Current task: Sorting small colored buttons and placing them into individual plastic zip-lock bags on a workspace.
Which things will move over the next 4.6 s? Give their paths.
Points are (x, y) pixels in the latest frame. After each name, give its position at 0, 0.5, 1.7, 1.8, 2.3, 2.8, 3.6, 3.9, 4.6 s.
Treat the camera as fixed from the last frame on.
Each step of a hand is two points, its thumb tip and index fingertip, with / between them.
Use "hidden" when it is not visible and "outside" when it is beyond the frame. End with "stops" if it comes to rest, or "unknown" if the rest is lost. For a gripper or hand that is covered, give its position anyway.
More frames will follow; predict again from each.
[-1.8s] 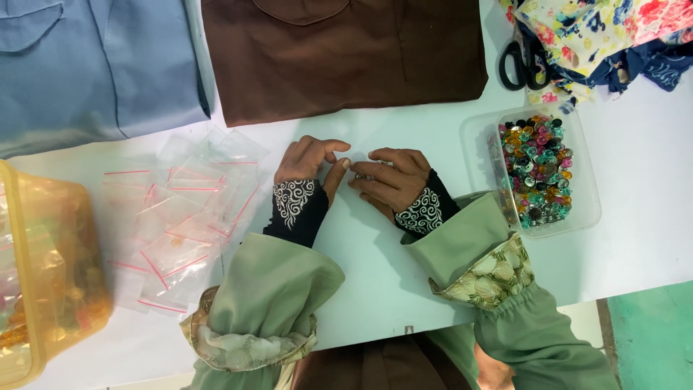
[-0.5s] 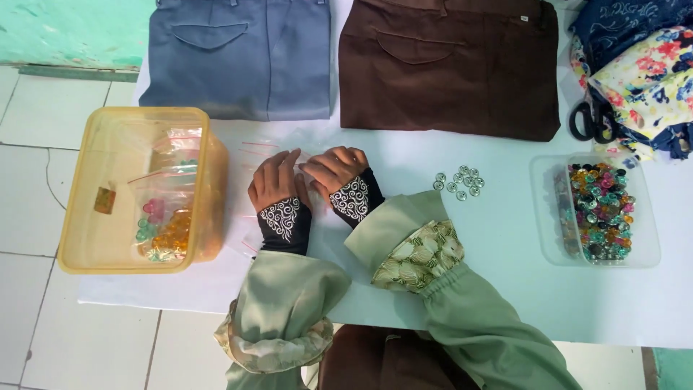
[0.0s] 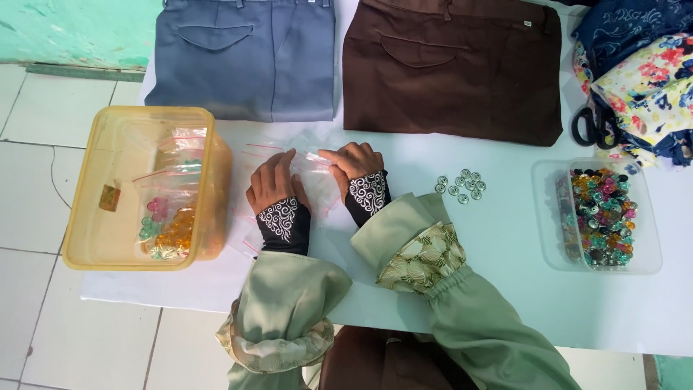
small clear zip-lock bag with red strip: (316, 163) (361, 168) (443, 156) (439, 157) (439, 154) (433, 157) (420, 169) stops
left hand: (296, 178)/(293, 153) (323, 176)/(306, 173) (450, 157)/(445, 153) (447, 158)/(441, 155) (433, 167)/(434, 136) (434, 163)/(444, 136) (429, 173)/(426, 158) (441, 171)/(430, 155) (427, 180)/(430, 162)
right hand: (333, 169)/(321, 156) (390, 167)/(385, 158) (449, 159)/(447, 152) (443, 161)/(441, 158) (443, 167)/(445, 168) (437, 169)/(432, 162) (432, 175)/(429, 165) (473, 168)/(475, 155) (439, 190)/(438, 177)

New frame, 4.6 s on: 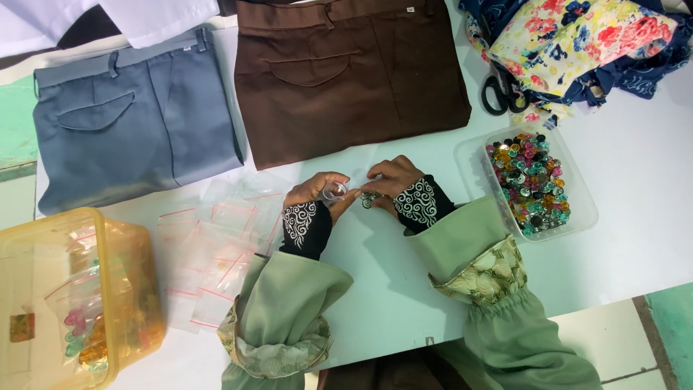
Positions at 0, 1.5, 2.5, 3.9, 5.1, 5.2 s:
small clear zip-lock bag with red strip: (335, 192) (347, 201) (339, 193) (343, 195) (333, 191) (333, 192)
left hand: (346, 202)/(345, 182) (365, 205)/(355, 194) (356, 196)/(350, 184) (358, 198)/(350, 187) (354, 193)/(342, 182) (353, 192)/(340, 181)
right hand: (371, 200)/(366, 188) (362, 176)/(360, 178) (365, 184)/(363, 180) (363, 181)/(360, 178) (365, 194)/(360, 198) (367, 193)/(362, 199)

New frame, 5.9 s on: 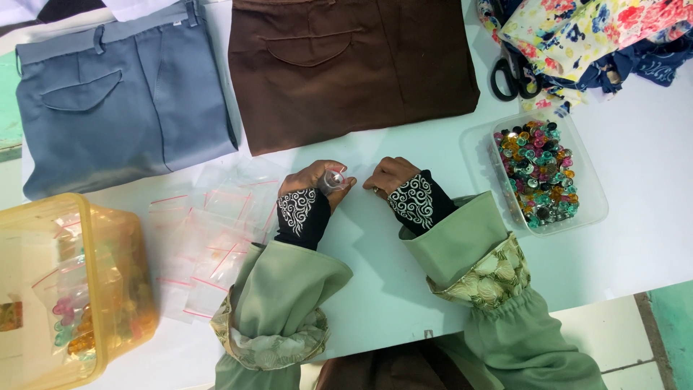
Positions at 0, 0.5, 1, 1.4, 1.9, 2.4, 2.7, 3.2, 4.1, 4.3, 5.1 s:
small clear zip-lock bag with red strip: (334, 180) (336, 180) (348, 189) (354, 189) (343, 181) (332, 177) (336, 178) (353, 190) (309, 169) (308, 170) (318, 172)
left hand: (351, 182)/(340, 169) (352, 183)/(341, 172) (363, 189)/(356, 180) (363, 189)/(357, 181) (369, 184)/(360, 174) (363, 179)/(350, 166) (362, 179)/(355, 171) (366, 191)/(361, 181) (337, 161)/(325, 151) (336, 163)/(323, 152) (347, 168)/(334, 155)
right hand: (374, 183)/(370, 187) (372, 197)/(366, 193) (379, 178)/(374, 173) (367, 179)/(361, 174) (394, 164)/(391, 156) (386, 191)/(385, 178) (383, 179)/(377, 180) (353, 182)/(346, 178) (334, 217)/(328, 178) (338, 202)/(331, 184) (349, 177)/(351, 182)

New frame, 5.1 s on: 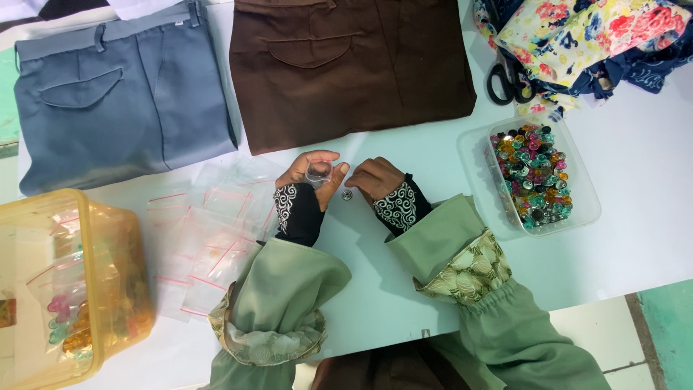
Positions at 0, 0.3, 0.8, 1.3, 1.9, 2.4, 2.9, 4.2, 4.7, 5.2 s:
small clear zip-lock bag with red strip: (318, 173) (330, 178) (344, 184) (342, 182) (343, 182) (347, 182) stops
left hand: (347, 169)/(335, 156) (356, 176)/(348, 165) (356, 185)/(356, 175) (358, 181)/(352, 170) (358, 181)/(353, 169) (359, 182)/(354, 172) stops
right hand: (349, 179)/(350, 183) (371, 163)/(365, 170) (349, 181)/(343, 183) (367, 196)/(365, 186) (369, 183)/(368, 188) (370, 172)/(365, 170) (360, 178)/(356, 177) (376, 184)/(373, 186) (378, 179)/(372, 179) (354, 181)/(347, 176)

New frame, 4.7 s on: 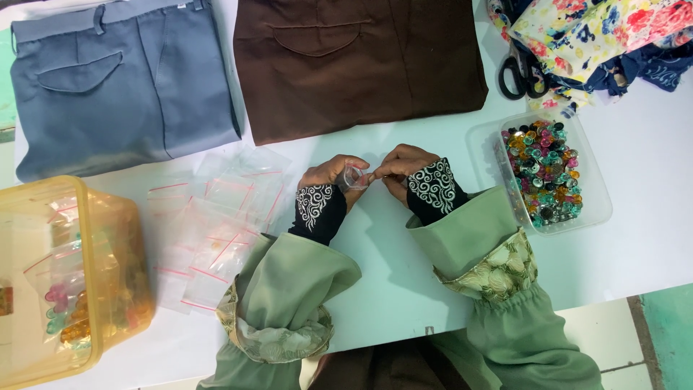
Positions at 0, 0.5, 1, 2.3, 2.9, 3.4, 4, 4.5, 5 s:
small clear zip-lock bag with red strip: (354, 178) (356, 180) (359, 181) (328, 165) (355, 176) (355, 181) (356, 176) stops
small clear silvery button: hidden hidden hidden hidden hidden hidden (391, 193) (378, 184) (363, 175)
left hand: (369, 179)/(363, 168) (367, 180)/(364, 170) (369, 182)/(368, 172) (351, 158)/(342, 149) (366, 176)/(363, 165) stops
right hand: (385, 174)/(379, 174) (361, 175)/(355, 171) (365, 174)/(363, 171) (347, 210)/(349, 213) (373, 165)/(369, 160) (361, 176)/(352, 177) (391, 199)/(388, 191) (382, 190)/(376, 192) (374, 177)/(369, 175)

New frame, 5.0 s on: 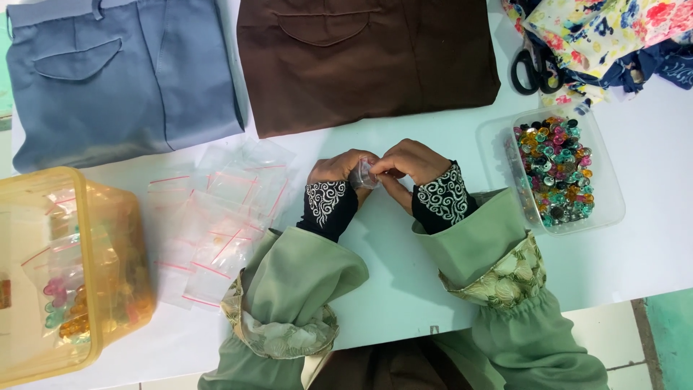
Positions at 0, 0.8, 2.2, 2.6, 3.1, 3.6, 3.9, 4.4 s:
small clear zip-lock bag with red strip: (366, 174) (365, 177) (368, 172) (364, 171) (370, 163) stops
left hand: (375, 173)/(375, 163) (373, 174)/(374, 165) (365, 155)/(374, 158) (364, 157)/(374, 154) (377, 159)/(381, 152) (386, 169)/(389, 167) (391, 184)/(374, 162) (387, 169)/(376, 146)
right hand: (381, 173)/(376, 171) (371, 174)/(367, 179) (381, 162)/(387, 144) (378, 157)/(380, 156) (382, 151)/(385, 154) (382, 155)/(387, 149) (382, 159)/(387, 151) (379, 161)/(386, 153)

